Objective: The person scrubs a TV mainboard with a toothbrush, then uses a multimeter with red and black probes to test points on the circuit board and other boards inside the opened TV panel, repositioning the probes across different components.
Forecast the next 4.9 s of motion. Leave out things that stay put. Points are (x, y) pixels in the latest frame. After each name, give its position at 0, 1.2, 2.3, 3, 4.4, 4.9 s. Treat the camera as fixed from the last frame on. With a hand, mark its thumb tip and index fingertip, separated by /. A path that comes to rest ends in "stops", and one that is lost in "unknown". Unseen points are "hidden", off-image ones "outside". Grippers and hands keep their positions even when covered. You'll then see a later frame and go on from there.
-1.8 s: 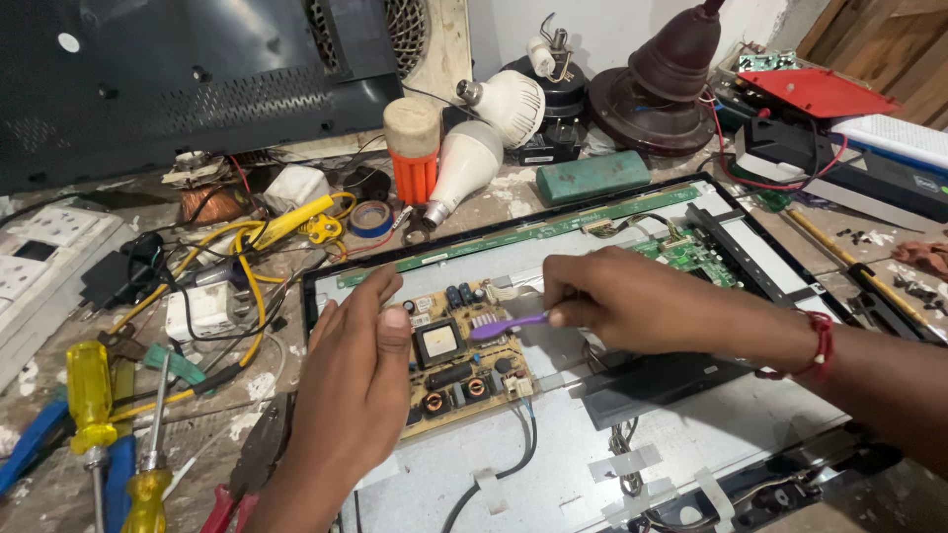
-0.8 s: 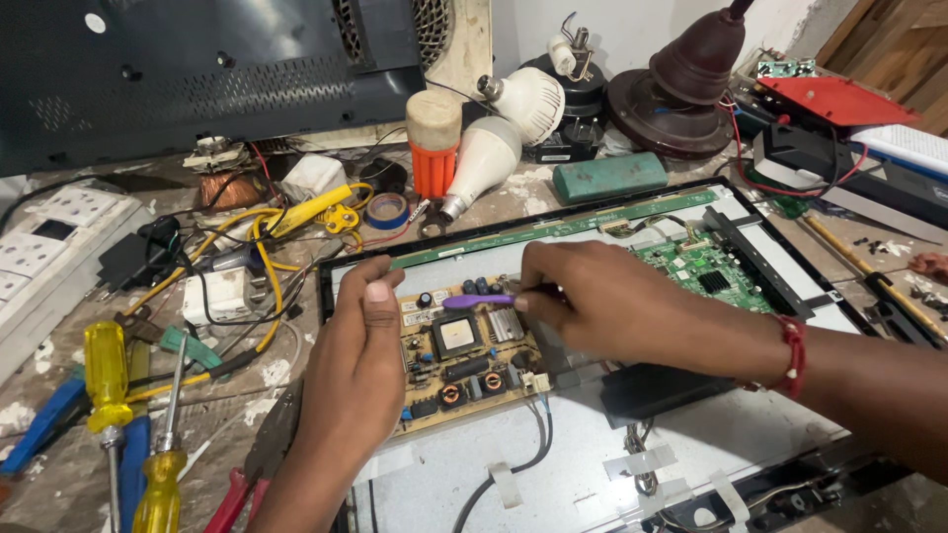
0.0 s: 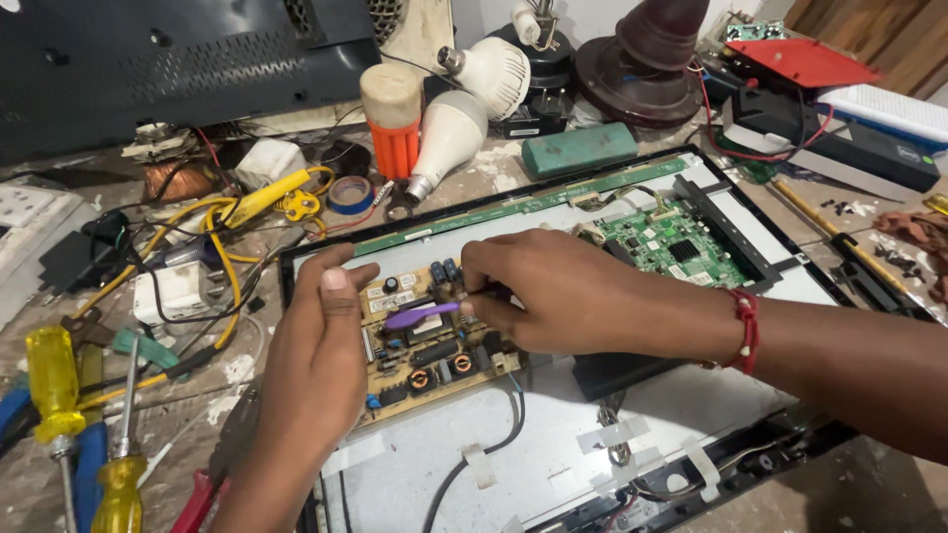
purple and green toothbrush: (452, 308) (482, 299) (502, 284) (490, 300) (488, 315) (550, 274)
right hand: (477, 311)/(483, 292) (501, 307)/(511, 289) (525, 295)/(528, 275) (504, 309)/(509, 290) (507, 322)/(517, 302) (566, 284)/(568, 265)

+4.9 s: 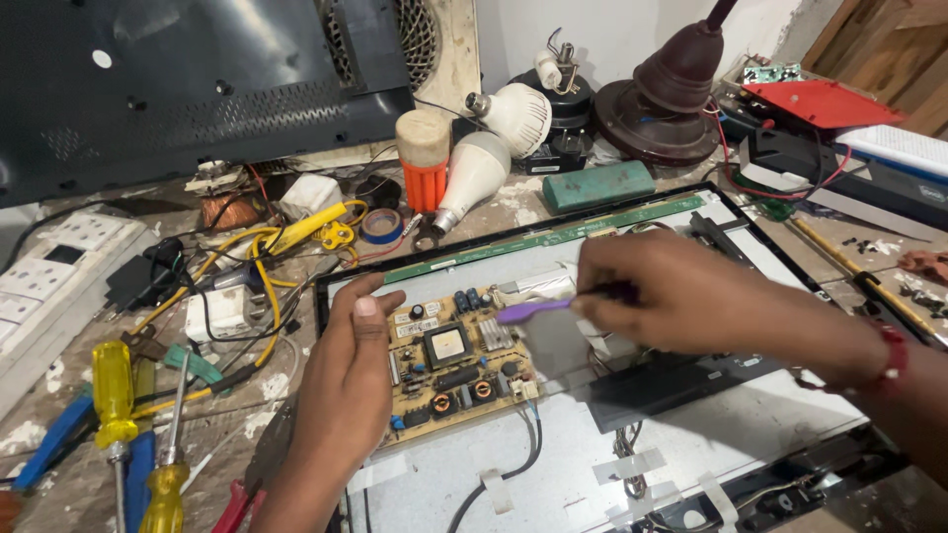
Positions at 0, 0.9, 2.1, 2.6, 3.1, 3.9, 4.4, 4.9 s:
purple and green toothbrush: (566, 303) (620, 308) (634, 301) (644, 295) (644, 298) (647, 298) (641, 305) (610, 329)
left hand: (367, 297)/(378, 280) (381, 316)/(382, 294) (305, 295)/(335, 275) (370, 307)/(354, 284) (377, 315)/(365, 295) (384, 316)/(369, 292) (385, 312)/(369, 301) (494, 442)/(433, 290)
right hand: (582, 313)/(583, 295) (634, 322)/(638, 301) (653, 318)/(640, 291) (661, 312)/(649, 289) (659, 313)/(652, 292) (659, 312)/(650, 290) (655, 328)/(639, 290) (639, 347)/(615, 320)

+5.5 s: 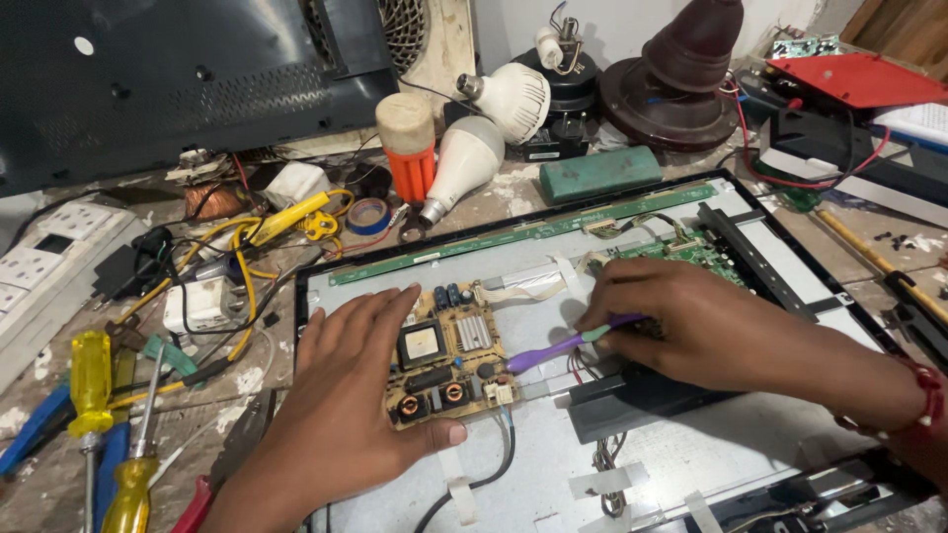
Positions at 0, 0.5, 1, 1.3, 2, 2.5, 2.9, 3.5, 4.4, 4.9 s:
purple and green toothbrush: (584, 338) (556, 347) (565, 337) (557, 348) (572, 340) (545, 346) (544, 351) (545, 351) (562, 337) (560, 335)
right hand: (605, 350)/(575, 325) (579, 358)/(553, 335) (595, 348)/(567, 325) (584, 360)/(563, 341) (608, 352)/(578, 333) (578, 362)/(552, 341) (576, 366)/(552, 345) (576, 364)/(557, 347) (595, 351)/(573, 328) (591, 352)/(572, 322)

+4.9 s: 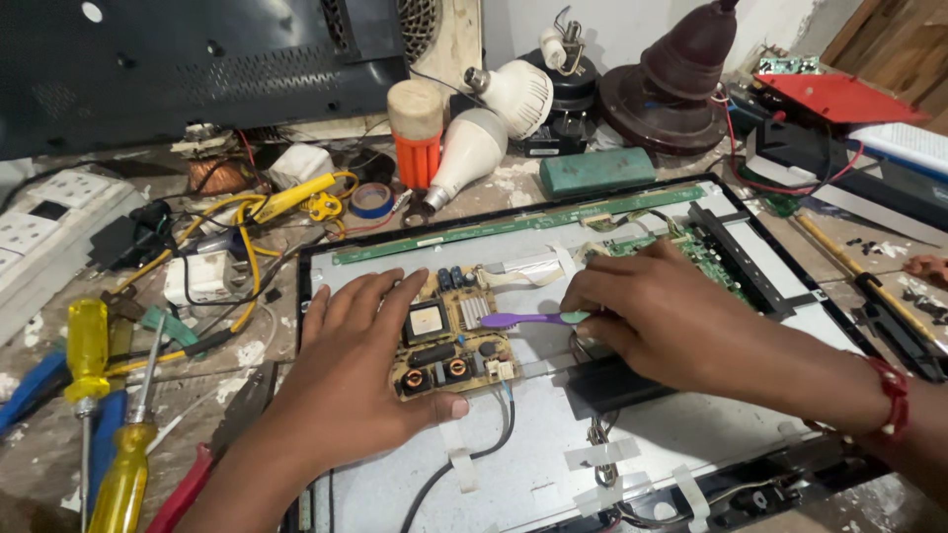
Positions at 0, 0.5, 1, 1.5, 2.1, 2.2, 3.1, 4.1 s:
purple and green toothbrush: (560, 318) (573, 296) (555, 268) (535, 269) (546, 294) (546, 294) hidden hidden
red perforated plastic tray: (837, 98) (837, 98) (837, 98) (837, 98) (837, 98) (837, 98) (789, 97) (916, 122)
left hand: (462, 414)/(419, 267) (459, 412)/(420, 273) (460, 412)/(418, 274) (464, 413)/(422, 271) (436, 378)/(396, 253) (447, 336)/(413, 220) (705, 128)/(695, 111) (681, 139)/(670, 133)
right hand: (585, 339)/(569, 310) (602, 322)/(569, 284) (583, 285)/(569, 258) (554, 296)/(546, 261) (677, 236)/(682, 216) (726, 214)/(733, 201) (777, 148)/(770, 133) (881, 197)/(900, 179)

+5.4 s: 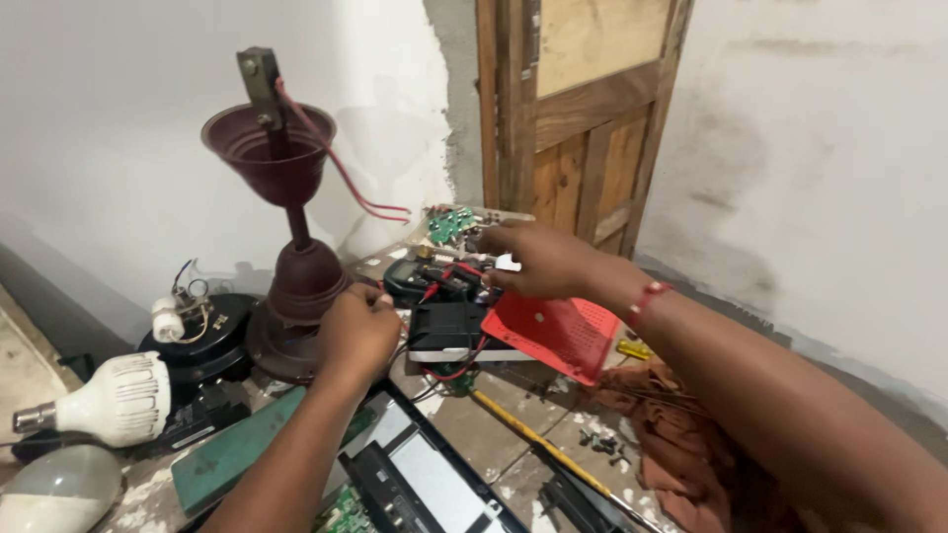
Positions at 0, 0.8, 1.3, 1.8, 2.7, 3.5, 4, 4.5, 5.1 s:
dark green multimeter: (424, 281) (422, 278) (419, 276) (414, 219) (419, 257) (396, 294) (396, 308) (400, 313) (330, 310)
red and black probe leads: (462, 352) (462, 352) (462, 352) (463, 290) (472, 318) (478, 323) (500, 342) (493, 345) (456, 307)
left hand: (389, 297)/(382, 300) (389, 294)/(386, 304) (386, 296)/(383, 305) (400, 299)/(390, 307) (431, 246)/(429, 267) (382, 292)/(394, 306) (378, 305)/(392, 308) (376, 306)/(398, 310) (305, 306)/(334, 310)
right hand: (485, 278)/(477, 249) (444, 309)/(425, 266) (439, 311)/(444, 266) (431, 252)/(449, 229) (431, 315)/(459, 265) (430, 283)/(435, 277) (447, 260)/(447, 293) (474, 357)/(459, 283) (476, 328)/(484, 344)

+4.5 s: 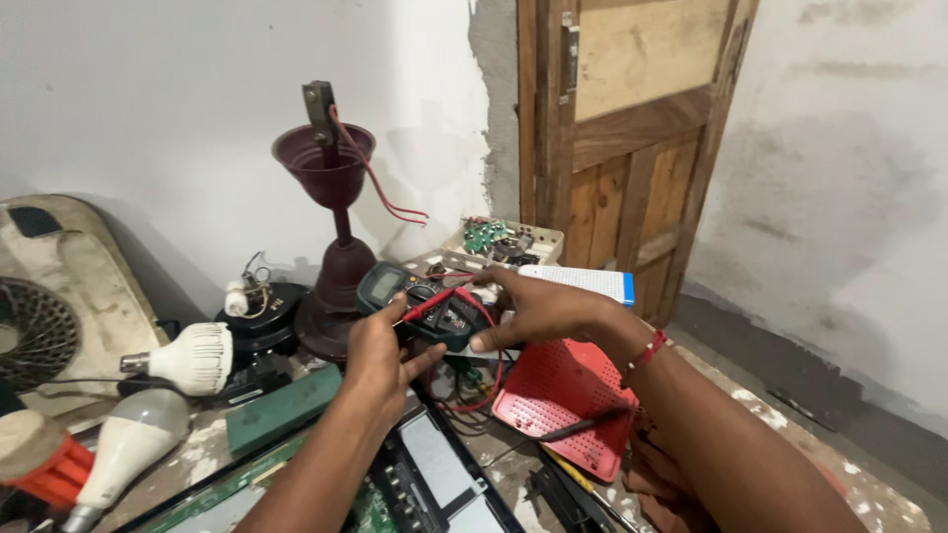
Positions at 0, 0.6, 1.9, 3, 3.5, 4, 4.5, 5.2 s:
dark green multimeter: (419, 305) (360, 296) (345, 310) (249, 309) (205, 322) (135, 337) (199, 355) (306, 375)
red and black probe leads: (486, 333) (458, 297) (402, 305) (359, 297) (327, 306) (304, 295) (315, 298) (426, 348)
left hand: (399, 297)/(419, 303) (339, 290)/(363, 297) (317, 308)/(358, 300) (208, 314)/(263, 303) (155, 326)/(211, 313) (80, 343)/(152, 326) (160, 357)/(211, 350) (275, 368)/(314, 374)
right hand: (478, 349)/(475, 283) (484, 324)/(493, 340) (445, 350)/(437, 340) (433, 323)/(429, 311) (381, 355)/(380, 318) (372, 289)/(373, 281) (390, 270)/(391, 255) (483, 354)/(484, 334)

